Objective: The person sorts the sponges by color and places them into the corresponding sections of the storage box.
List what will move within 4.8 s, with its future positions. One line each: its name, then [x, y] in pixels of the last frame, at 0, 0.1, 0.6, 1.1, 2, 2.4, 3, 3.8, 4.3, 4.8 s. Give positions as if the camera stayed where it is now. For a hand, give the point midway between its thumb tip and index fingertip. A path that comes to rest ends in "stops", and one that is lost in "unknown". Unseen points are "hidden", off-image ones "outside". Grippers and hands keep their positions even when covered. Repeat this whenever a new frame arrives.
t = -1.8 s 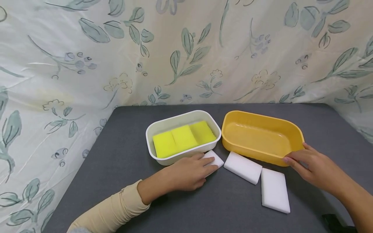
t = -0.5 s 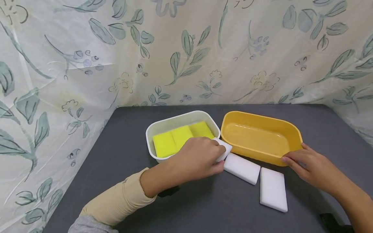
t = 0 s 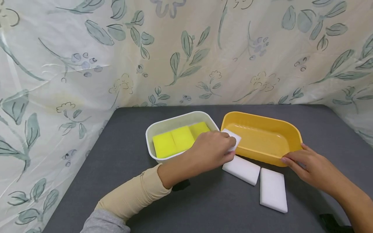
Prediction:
white sponge: [231, 140] [230, 141] [232, 140] [234, 140] [237, 142] [240, 143] [238, 142] [238, 130] stops
left hand: [233, 150] [233, 151] [236, 151] [238, 151] [236, 145] [240, 146] [239, 145] [238, 143] stops

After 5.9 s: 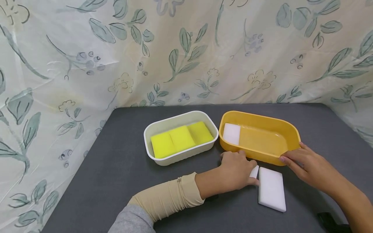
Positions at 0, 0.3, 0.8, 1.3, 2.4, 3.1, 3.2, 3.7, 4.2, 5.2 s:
white sponge: [253, 172] [251, 172] [249, 176] [237, 189] [239, 193] [250, 169] [250, 168] [253, 163] [253, 152] [260, 153]
left hand: [257, 176] [254, 174] [254, 180] [241, 192] [241, 189] [251, 167] [252, 167] [253, 166] [253, 164] [254, 157]

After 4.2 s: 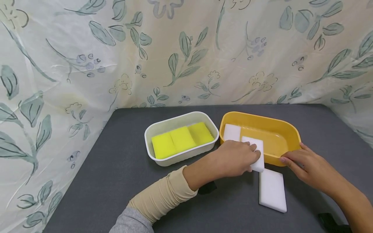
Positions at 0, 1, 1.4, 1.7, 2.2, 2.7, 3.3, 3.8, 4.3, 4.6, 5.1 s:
white sponge: [255, 153] [262, 155] [260, 150] [260, 150] [266, 152] [268, 152] [251, 141] stops
left hand: [255, 165] [256, 158] [255, 154] [255, 154] [261, 157] [262, 157] [258, 155] [261, 156] [261, 156] [258, 155] [258, 157]

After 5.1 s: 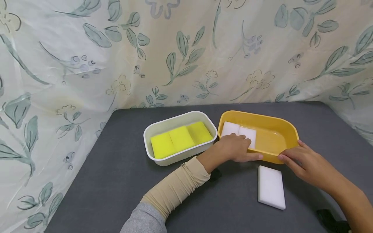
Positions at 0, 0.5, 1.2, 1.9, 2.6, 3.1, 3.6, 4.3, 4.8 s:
white sponge: [272, 187] [272, 187] [272, 187] [272, 187] [273, 189] [273, 189] [277, 184] [276, 166] [276, 159]
left hand: [256, 152] [256, 152] [257, 153] [277, 208] [276, 200] [274, 199] [276, 192] [275, 174] [276, 167]

